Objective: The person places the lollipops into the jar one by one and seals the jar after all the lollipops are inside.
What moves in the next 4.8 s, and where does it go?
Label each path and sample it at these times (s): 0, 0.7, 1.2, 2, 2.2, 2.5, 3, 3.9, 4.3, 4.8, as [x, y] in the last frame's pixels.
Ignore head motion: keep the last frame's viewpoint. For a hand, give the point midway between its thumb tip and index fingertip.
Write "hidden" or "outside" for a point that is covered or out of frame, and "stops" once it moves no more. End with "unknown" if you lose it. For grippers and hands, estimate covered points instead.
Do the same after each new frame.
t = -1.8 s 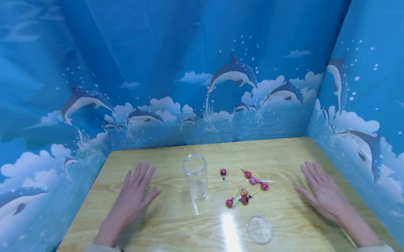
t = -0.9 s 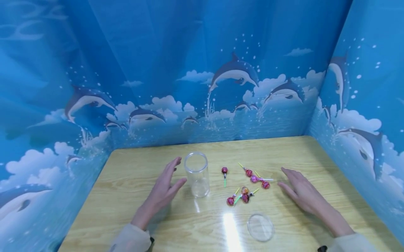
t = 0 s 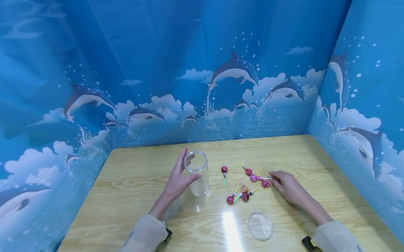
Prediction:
pink-purple lollipop with white stick: [257, 178] [257, 178] [258, 170] [251, 154] [245, 153] [233, 151] [213, 153] [198, 159] [200, 163] [200, 173]
right hand: [269, 178] [267, 175] [269, 167] [265, 150] [259, 149] [248, 147] [227, 147] [201, 150] [197, 154] [196, 154]

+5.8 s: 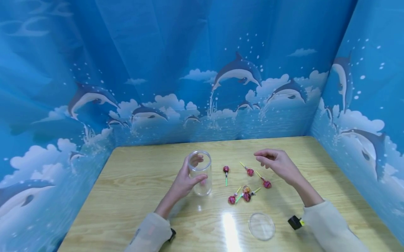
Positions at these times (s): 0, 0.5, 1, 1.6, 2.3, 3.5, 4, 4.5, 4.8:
red-pink lollipop with yellow stick: [266, 183] [266, 183] [266, 183] [266, 182] [267, 184] [273, 183] [272, 171] [259, 162] [244, 158]
right hand: [255, 157] [264, 164] [261, 169] [257, 172] [264, 176] [282, 182] [283, 174] [272, 164] [256, 159]

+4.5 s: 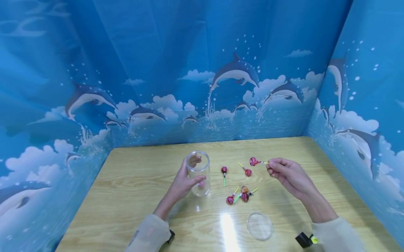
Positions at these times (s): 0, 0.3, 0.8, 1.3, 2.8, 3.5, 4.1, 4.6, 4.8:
red-pink lollipop with yellow stick: [256, 162] [242, 158] [223, 156] [209, 153] [197, 165] [201, 185] stops
right hand: [269, 164] [254, 159] [235, 155] [220, 152] [196, 151] [230, 145] [255, 157] [264, 169] [263, 174]

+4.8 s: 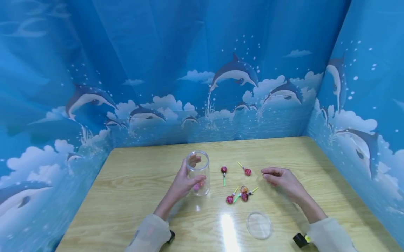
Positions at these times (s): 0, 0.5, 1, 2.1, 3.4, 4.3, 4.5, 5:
dark maroon lollipop with yellow stick: [246, 196] [246, 196] [246, 196] [249, 193] [240, 160] [216, 155] [210, 154] [200, 154]
right hand: [262, 174] [258, 183] [254, 190] [257, 192] [251, 161] [226, 154] [220, 153] [210, 153]

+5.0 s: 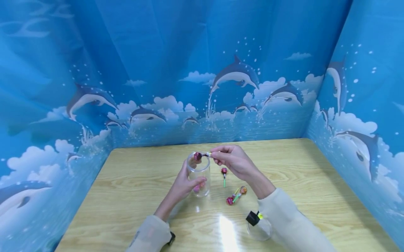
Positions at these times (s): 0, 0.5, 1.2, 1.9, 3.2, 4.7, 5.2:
dark maroon lollipop with yellow stick: [201, 155] [201, 160] [205, 188] hidden hidden hidden hidden
right hand: [211, 154] [203, 153] [200, 152] [235, 154] [251, 168] [257, 174] [257, 176]

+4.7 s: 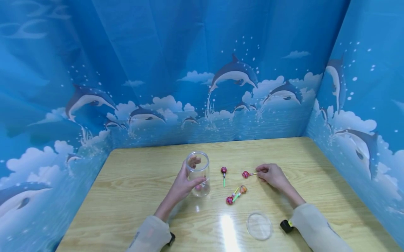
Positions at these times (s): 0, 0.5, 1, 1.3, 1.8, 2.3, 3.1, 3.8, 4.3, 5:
red lollipop with yellow stick: [248, 174] [248, 175] [249, 173] [252, 169] [253, 156] [241, 152] [212, 152] [201, 157] [203, 163] hidden
right hand: [256, 173] [256, 175] [259, 173] [262, 169] [265, 157] [254, 152] [223, 151] [210, 151] [203, 152] [207, 151]

